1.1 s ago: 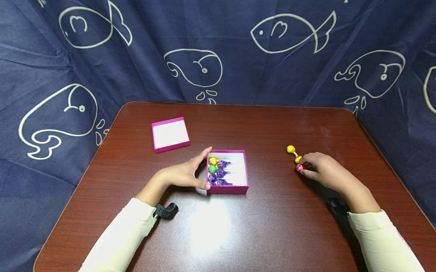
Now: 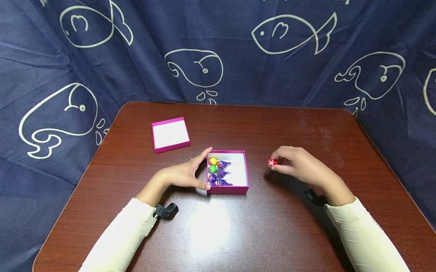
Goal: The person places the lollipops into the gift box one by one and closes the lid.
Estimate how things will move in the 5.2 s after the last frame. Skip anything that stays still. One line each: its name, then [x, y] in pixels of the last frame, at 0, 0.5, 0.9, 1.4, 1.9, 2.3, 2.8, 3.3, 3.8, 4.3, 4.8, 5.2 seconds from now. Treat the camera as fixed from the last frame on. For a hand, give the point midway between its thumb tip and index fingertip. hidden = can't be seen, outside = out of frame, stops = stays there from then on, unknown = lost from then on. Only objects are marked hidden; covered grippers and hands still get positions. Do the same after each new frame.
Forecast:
red lollipop: [272, 163] [253, 164] [238, 165] [224, 166] [217, 175] [214, 180] stops
right hand: [276, 167] [256, 169] [242, 169] [227, 170] [221, 178] [219, 181] [222, 179] [236, 170] [254, 161] [286, 148] [301, 153] [303, 159]

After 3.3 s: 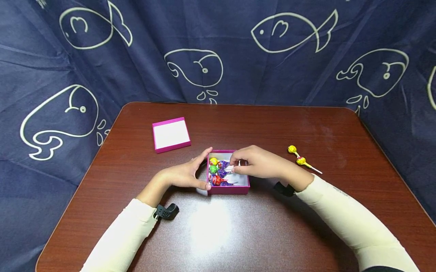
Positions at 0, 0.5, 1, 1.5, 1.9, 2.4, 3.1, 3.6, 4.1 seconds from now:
yellow lollipop with red label: [302, 161] [302, 161] [302, 161] [302, 161] [300, 162] [301, 160] [298, 159] [290, 158] [278, 159]
right hand: [236, 170] [254, 161] [286, 147] [302, 152] [304, 159] [304, 163] [301, 161] [293, 160] [282, 161]

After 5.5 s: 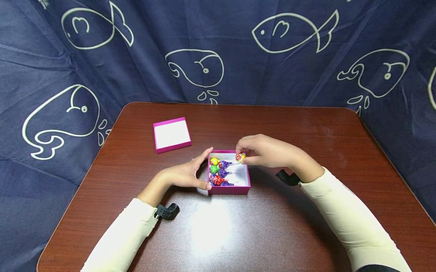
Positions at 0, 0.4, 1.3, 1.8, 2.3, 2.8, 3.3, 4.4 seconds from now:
yellow lollipop with red label: [240, 157] [229, 163] [217, 169] stops
right hand: [244, 161] [233, 165] [220, 170] [220, 172] [221, 169] [237, 152] [266, 142] [294, 146]

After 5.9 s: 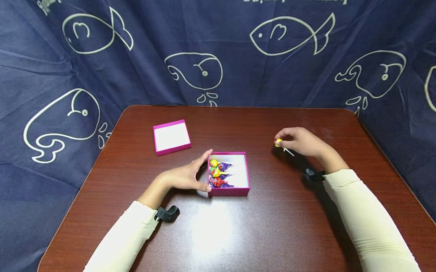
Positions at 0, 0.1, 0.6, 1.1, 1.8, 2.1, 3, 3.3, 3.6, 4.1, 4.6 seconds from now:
yellow lollipop: [279, 143] [276, 142] [264, 142] [252, 144] [232, 150] [225, 154] [217, 163] stops
right hand: [281, 143] [278, 142] [266, 141] [254, 145] [234, 152] [228, 156] [220, 164] [219, 165] [218, 164] [220, 166] [223, 166]

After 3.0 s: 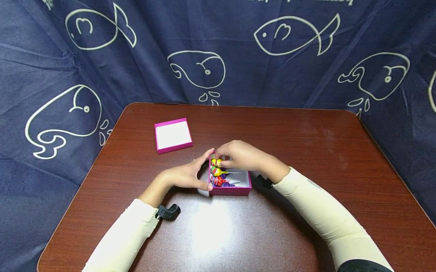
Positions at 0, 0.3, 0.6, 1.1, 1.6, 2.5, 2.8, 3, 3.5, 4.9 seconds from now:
right hand: [221, 163] [221, 164] [220, 164] [221, 165] [224, 165] [226, 169] [226, 169] [227, 167] [240, 156] [194, 118]

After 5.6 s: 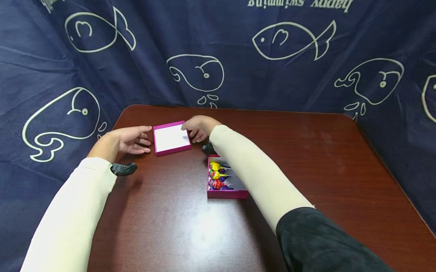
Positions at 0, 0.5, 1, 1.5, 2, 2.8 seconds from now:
pink gift box lid: [172, 138] [170, 133] [186, 120] [210, 118] [226, 129] hidden
left hand: [152, 133] [160, 127] [171, 111] [196, 111] [211, 128] unknown
right hand: [188, 129] [185, 124] [204, 108] [229, 108] [246, 129] unknown

